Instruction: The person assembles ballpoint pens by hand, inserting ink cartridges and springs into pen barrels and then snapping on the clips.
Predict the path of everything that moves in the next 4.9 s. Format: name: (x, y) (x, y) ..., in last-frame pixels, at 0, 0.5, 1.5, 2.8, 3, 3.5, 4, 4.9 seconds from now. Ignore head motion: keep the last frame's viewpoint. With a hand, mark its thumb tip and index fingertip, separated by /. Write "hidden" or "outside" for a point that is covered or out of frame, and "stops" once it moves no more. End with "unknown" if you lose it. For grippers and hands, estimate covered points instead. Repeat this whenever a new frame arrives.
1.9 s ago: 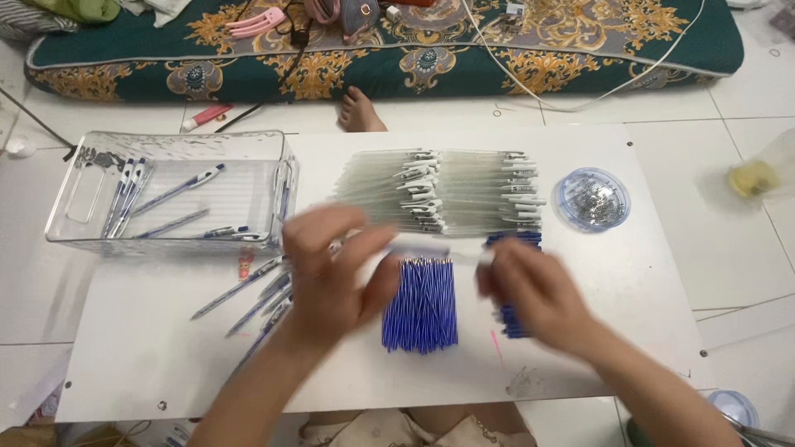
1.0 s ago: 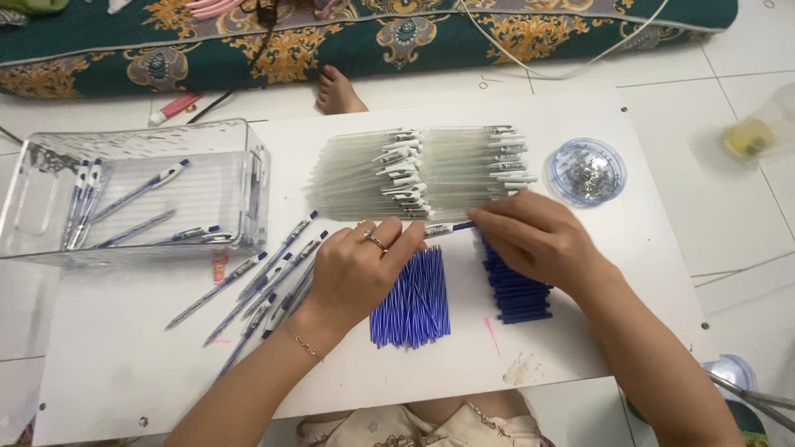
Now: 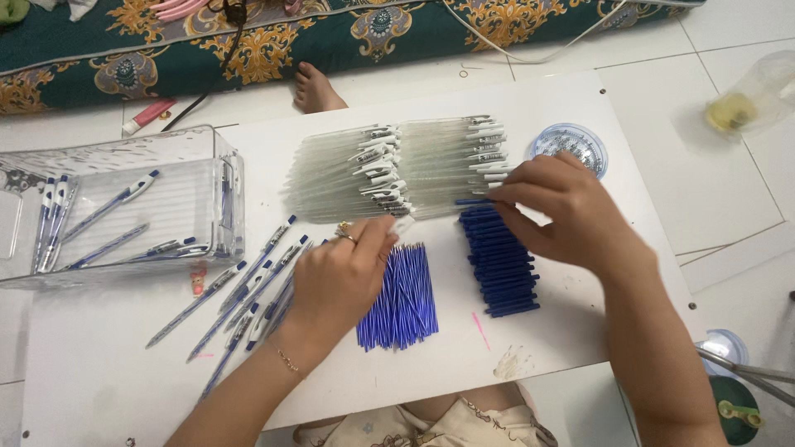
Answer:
clear pen barrel with white clip: (388, 233) (367, 231) (341, 233) (346, 248) (345, 249) (341, 236) (415, 235) (462, 157)
dark blue pen plunger: (473, 201) (487, 212) hidden hidden hidden hidden hidden hidden
left hand: (396, 236)/(387, 226) (390, 222)/(391, 228) (389, 236)/(405, 230) (405, 250)/(409, 259) (412, 250)/(409, 257) (388, 229)/(389, 233) (409, 248)/(411, 252) (379, 299)/(379, 288)
right hand: (493, 198)/(491, 204) (510, 219)/(501, 215) (463, 227)/(464, 223) (432, 267)/(412, 246) (437, 251)/(421, 239) (537, 146)/(542, 129) (455, 233)/(448, 221) (515, 157)/(500, 153)

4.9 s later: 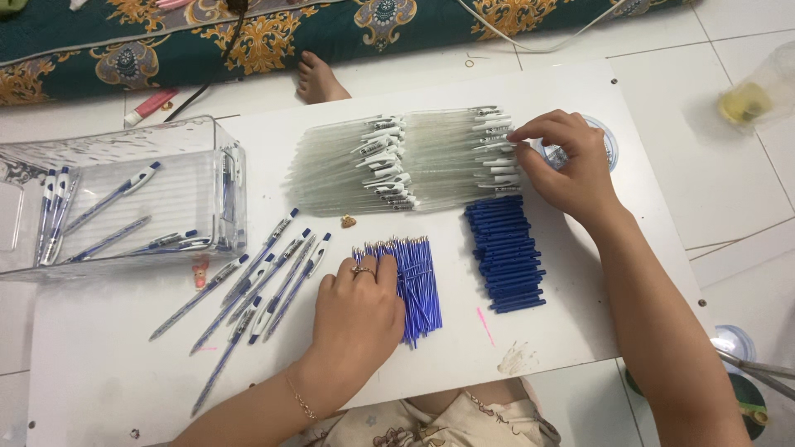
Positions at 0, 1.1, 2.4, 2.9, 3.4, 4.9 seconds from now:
clear pen barrel with white clip: (298, 284) (312, 248) (423, 274) (419, 283) (403, 271) (343, 235)
dark blue pen plunger: (327, 237) (320, 239) (453, 250) (449, 260) (496, 228) hidden
left hand: (384, 294)/(384, 282) (296, 280)/(289, 272) (425, 280)/(446, 246) (414, 277)/(437, 268) (409, 265)/(423, 263) (366, 230)/(394, 214)
right hand: (525, 149)/(510, 144) (521, 141)/(513, 140) (475, 230)/(469, 250) (454, 247)/(449, 258) (513, 230)/(503, 231) (495, 242)/(516, 265)

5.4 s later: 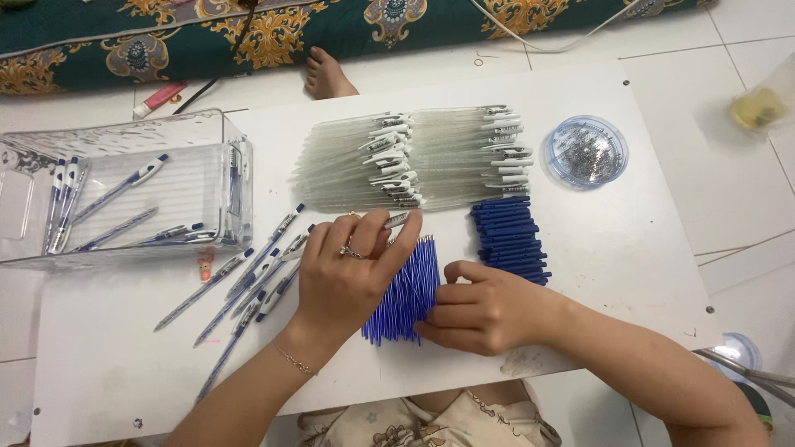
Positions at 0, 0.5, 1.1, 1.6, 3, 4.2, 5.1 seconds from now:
clear pen barrel with white clip: (360, 235) (361, 233) (351, 234) (356, 240) (361, 132) hidden hidden
clear pen barrel with white clip: (267, 250) (267, 250) (267, 250) (267, 250) hidden (304, 235) (446, 310)
left hand: (386, 232)/(416, 216) (390, 232)/(419, 218) (407, 235)/(419, 227) (415, 244)/(420, 247) (368, 130)/(383, 128) (321, 246)/(321, 230) (454, 307)/(466, 314)
right hand: (421, 327)/(423, 330) (593, 442)/(596, 441) (497, 336)/(492, 295) (438, 250)/(425, 239) (559, 146)/(562, 138) (510, 185)/(514, 190) (479, 282)/(481, 284)

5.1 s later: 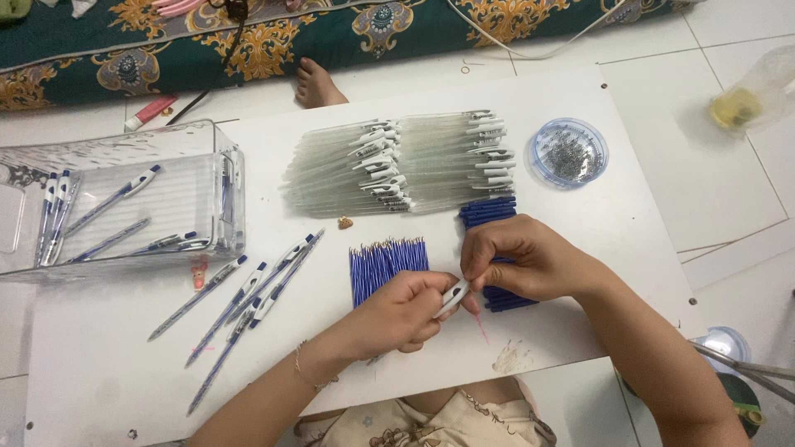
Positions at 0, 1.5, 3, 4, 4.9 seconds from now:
clear pen barrel with white clip: (435, 307) (400, 295) (325, 230) (353, 245) (374, 249)
blue ink cartridge: hidden hidden (475, 214) (429, 298) hidden
left hand: (444, 304)/(455, 311) (425, 263)/(444, 266) (364, 209)/(393, 210) (419, 242)/(428, 249) (434, 264)/(431, 266)
right hand: (467, 279)/(469, 281) (505, 259)/(513, 254) (535, 217)/(542, 220) (434, 312)/(434, 316) (474, 210)/(460, 217)

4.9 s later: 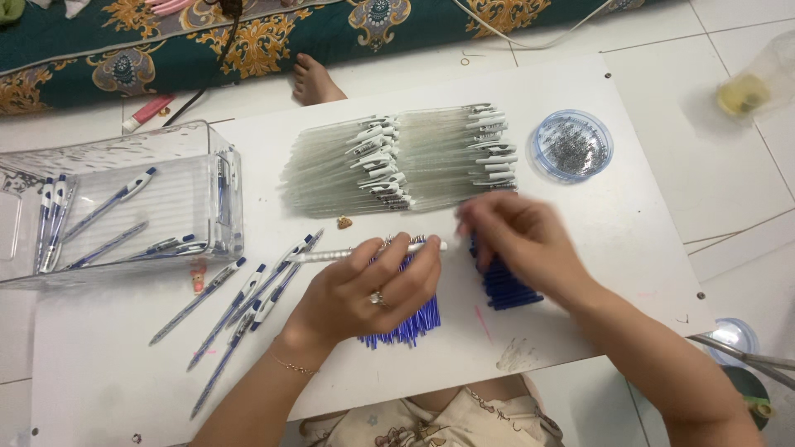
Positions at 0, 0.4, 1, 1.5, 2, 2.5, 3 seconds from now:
clear pen barrel with white clip: (370, 251) (395, 254) (473, 149) hidden hidden hidden hidden
clear pen with blue plunger: (271, 279) (271, 279) hidden hidden hidden (331, 238) (395, 269)
clear pen with blue plunger: (287, 279) (287, 279) (295, 269) (300, 263) (309, 253) (310, 262) (311, 274)
left hand: (432, 264)/(429, 266) (431, 257)/(438, 260) (288, 250)/(263, 242) (299, 254)/(275, 254) (304, 252)/(292, 247) (362, 220)/(352, 208) (428, 259)/(442, 250)
right hand: (472, 208)/(458, 215) (536, 145)/(531, 124) (529, 138)/(519, 136) (509, 139)/(501, 138) (500, 138)/(490, 133) (476, 185)/(470, 178) (452, 249)/(447, 253)

